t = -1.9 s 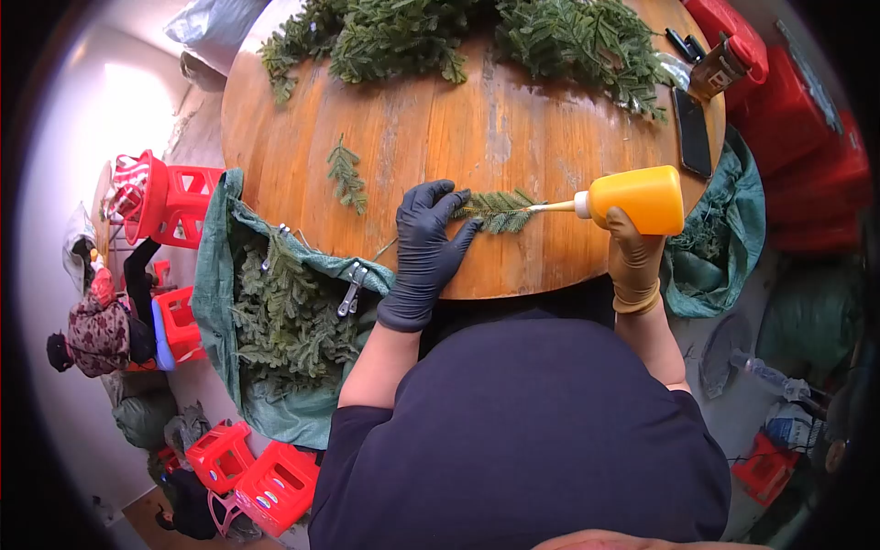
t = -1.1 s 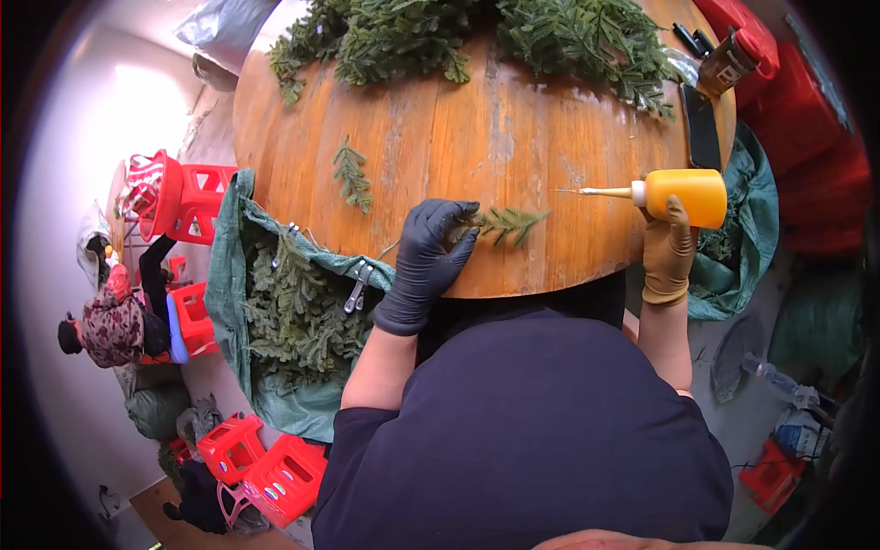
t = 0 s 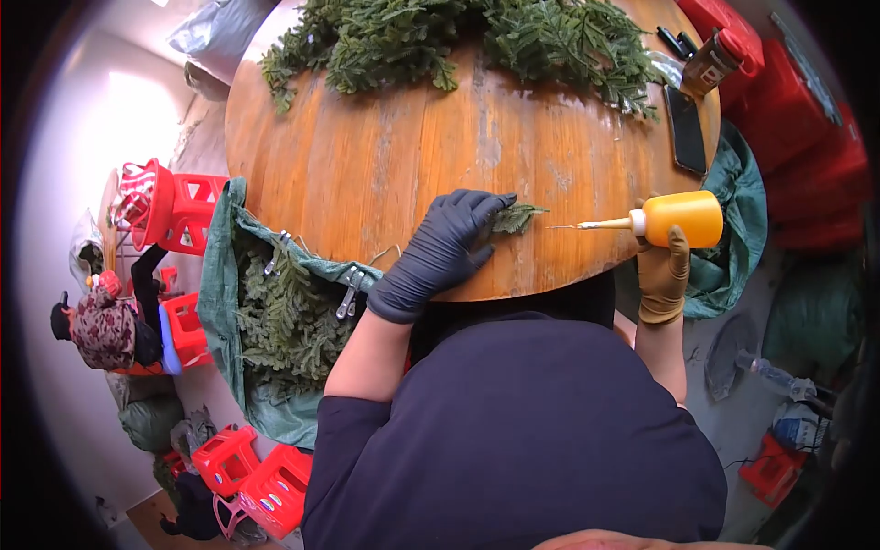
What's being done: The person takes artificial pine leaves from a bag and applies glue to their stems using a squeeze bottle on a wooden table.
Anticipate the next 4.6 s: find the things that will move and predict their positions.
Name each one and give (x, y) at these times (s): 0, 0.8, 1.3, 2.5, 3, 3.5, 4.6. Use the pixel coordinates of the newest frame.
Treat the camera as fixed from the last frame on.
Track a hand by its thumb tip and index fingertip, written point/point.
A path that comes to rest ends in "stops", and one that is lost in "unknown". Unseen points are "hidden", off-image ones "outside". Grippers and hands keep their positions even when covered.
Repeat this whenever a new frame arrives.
yellow squeeze glue bottle: (679, 220) (592, 186) (610, 183) (623, 172) (620, 167) (647, 178) (646, 177)
left hand: (485, 242)/(506, 194) (474, 237)/(477, 195) (473, 235)/(476, 196) (471, 236)/(478, 194) (470, 236)/(479, 194) (471, 237)/(481, 195) (275, 343)/(238, 332)
right hand: (674, 228)/(670, 198) (572, 204)/(574, 169) (587, 196)/(588, 175) (606, 182)/(614, 157) (603, 181)/(609, 151) (632, 186)/(642, 165) (647, 188)/(628, 159)

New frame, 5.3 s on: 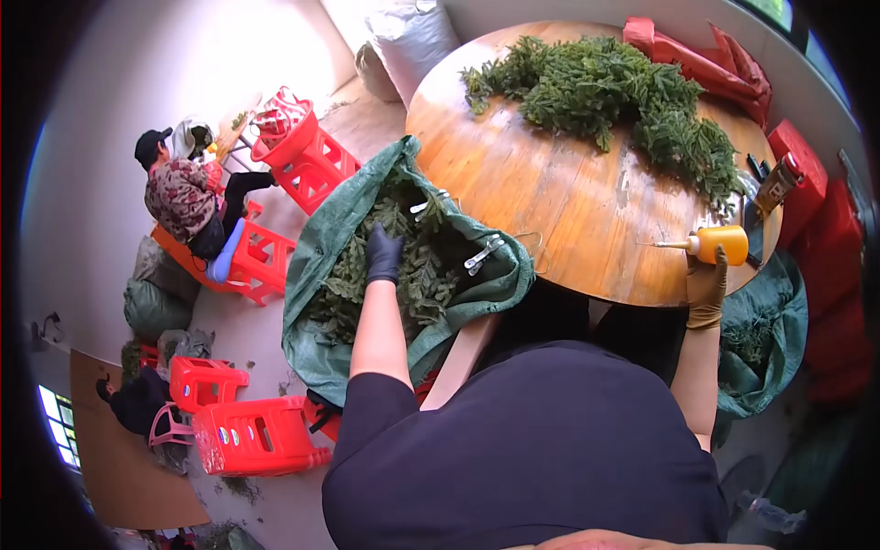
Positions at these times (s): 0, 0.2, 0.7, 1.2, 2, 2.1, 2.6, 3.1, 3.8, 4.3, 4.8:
artificial pine sprig: hidden hidden hidden hidden hidden hidden (638, 227) (651, 236) (629, 257) (625, 245) (621, 244)
left hand: (403, 236)/(380, 223) (400, 229)/(385, 220) (433, 202)/(427, 198) (444, 259)/(447, 243) (606, 118)/(606, 108) (605, 140)/(607, 135) (602, 206)/(609, 192) (640, 239)/(647, 194) (619, 262)/(613, 261) (609, 252)/(608, 231) (599, 248)/(603, 229)

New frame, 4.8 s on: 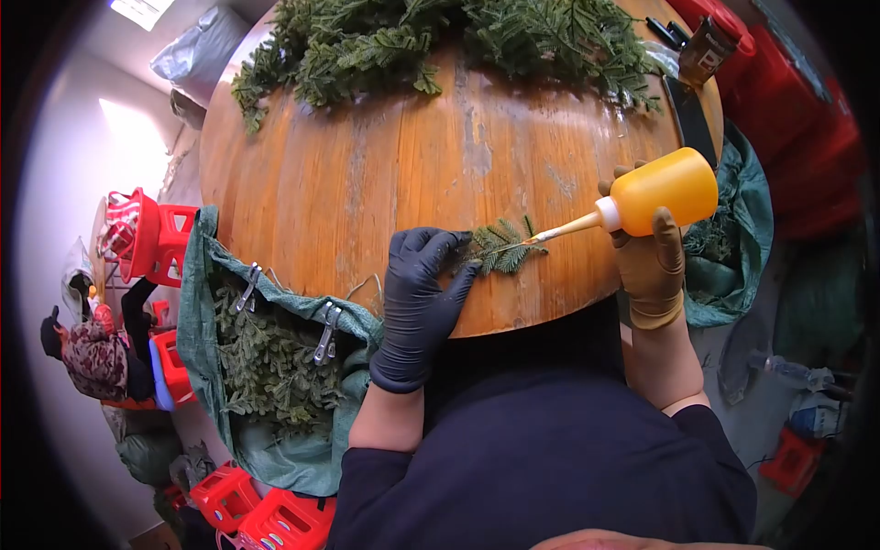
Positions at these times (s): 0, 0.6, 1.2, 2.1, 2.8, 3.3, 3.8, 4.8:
yellow squeeze glue bottle: (660, 192) (602, 204) (632, 203) (690, 219) (608, 214) (684, 199) (700, 193) (703, 196)
left hand: (468, 265)/(462, 237) (468, 265)/(455, 227) (468, 266)/(458, 231) (467, 265)/(461, 232) (467, 266)/(459, 231) (461, 281)/(456, 251) (254, 318)/(220, 300) (458, 283)/(452, 253)
right hand: (664, 210)/(644, 166) (566, 230)/(569, 185) (597, 225)/(603, 187) (672, 232)/(675, 194) (566, 233)/(570, 202) (675, 207)/(672, 175) (702, 201)/(685, 173) (708, 205)/(690, 175)

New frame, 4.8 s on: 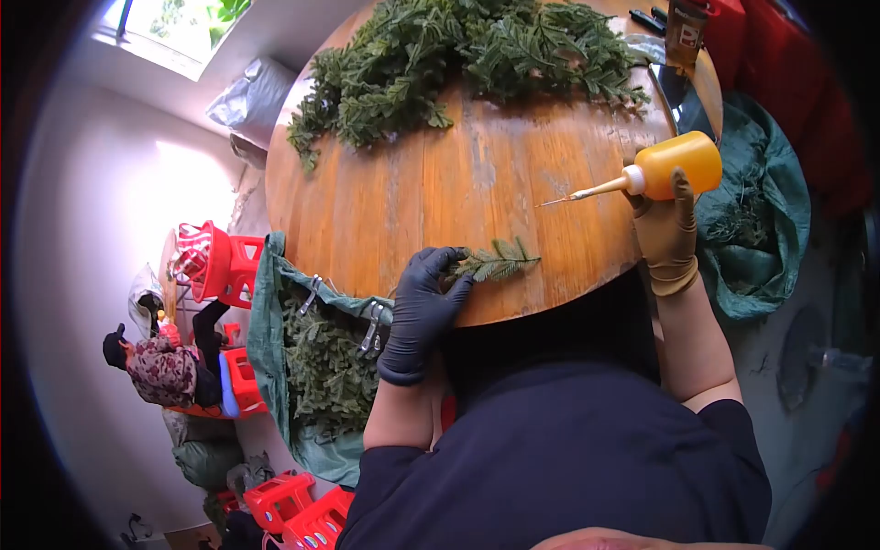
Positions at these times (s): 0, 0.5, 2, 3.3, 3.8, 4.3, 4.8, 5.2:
yellow squeeze glue bottle: (675, 166) (670, 167) (616, 187) (595, 204) (596, 198) (579, 210) (587, 216) (596, 236)
left hand: (468, 276)/(461, 251) (468, 296)/(460, 260) (486, 284)/(473, 260) stops
right hand: (677, 173)/(661, 150) (676, 173)/(656, 148) (615, 204)/(604, 168) (586, 222)/(583, 178) (590, 218)/(586, 182) (564, 233)/(565, 190) (561, 240)/(565, 199) (567, 265)/(577, 212)

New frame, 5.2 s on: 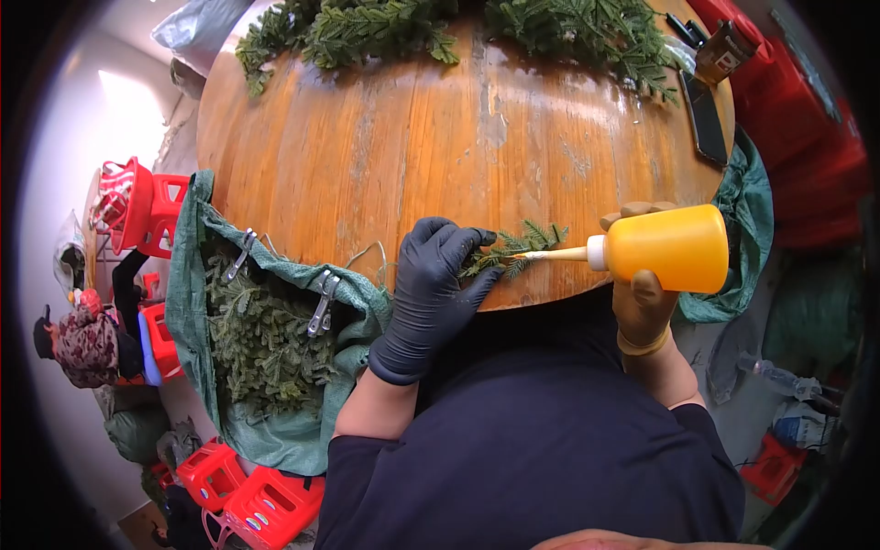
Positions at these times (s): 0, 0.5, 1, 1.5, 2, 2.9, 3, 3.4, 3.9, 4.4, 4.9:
yellow squeeze glue bottle: (664, 249) (665, 256) (679, 260) (699, 257) (706, 247) (712, 193) (712, 193) (719, 201) (718, 195) (712, 202) (680, 205)
artificial pine sprig: hidden hidden hidden hidden hidden hidden hidden hidden (405, 68) (522, 257) (522, 252)
left hand: (490, 267)/(485, 239) (491, 265)/(487, 238) (492, 263)/(487, 239) (493, 262)/(492, 240) (490, 260)/(493, 243) (241, 346)/(210, 337) (248, 370)/(221, 355) (323, 71)/(331, 35) (348, 84)/(351, 71) (475, 260)/(480, 232) (483, 266)/(476, 235)
right hand: (632, 276)/(638, 212) (640, 282)/(651, 217) (653, 279)/(664, 223) (680, 269)/(690, 220) (693, 255)/(696, 215) (710, 201)/(703, 168) (710, 201)/(701, 168) (714, 213)/(707, 180) (718, 209)/(705, 172) (712, 209)/(699, 181) (678, 227)/(662, 174)

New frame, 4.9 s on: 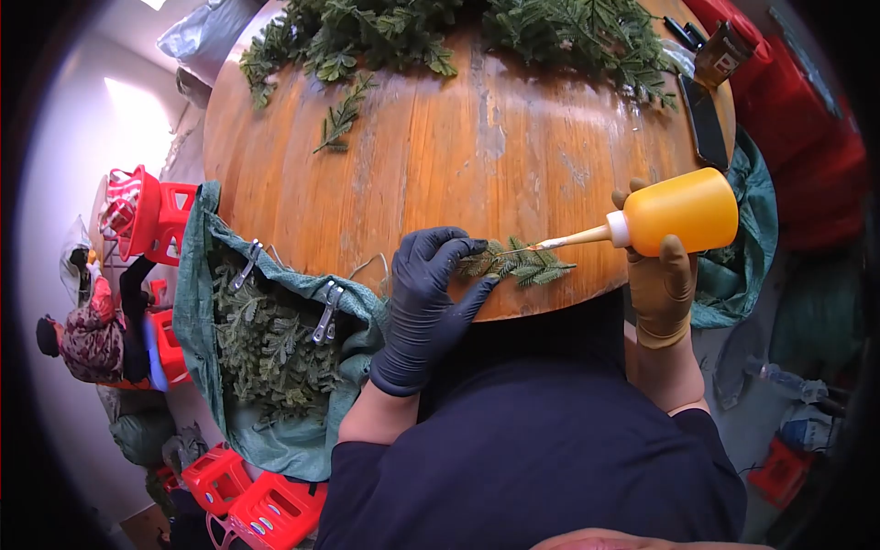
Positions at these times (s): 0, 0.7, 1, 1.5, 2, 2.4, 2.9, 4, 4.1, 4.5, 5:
yellow squeeze glue bottle: (677, 213) (633, 220) (646, 221) (680, 241) (708, 260) (723, 257) (697, 190) (706, 197) (705, 197) (699, 193) (695, 192)
artificial pine sprig: (520, 263) (517, 265) (518, 264) (521, 264) (522, 264) (528, 282) hidden hidden hidden hidden hidden
artificial pine sprig: (341, 115) (341, 115) (341, 115) (341, 115) (341, 115) (341, 115) (341, 115) (509, 209) (488, 232) (502, 248) (511, 254)
left hand: (482, 277)/(475, 247) (484, 276)/(477, 247) (486, 277)/(477, 248) (485, 276)/(477, 252) (486, 277)/(481, 253) (491, 284)/(493, 260) (254, 374)/(225, 360) (474, 202)/(464, 171) (450, 237)/(439, 204) (443, 271)/(454, 252) (491, 280)/(500, 247)
right hand: (673, 236)/(659, 182) (598, 247)/(605, 197) (608, 246)/(614, 199) (646, 262)/(654, 214) (684, 269)/(690, 238) (707, 272)/(712, 234) (695, 201)/(685, 169) (714, 211)/(687, 177) (717, 210)/(688, 175) (710, 210)/(683, 170) (707, 210)/(681, 167)

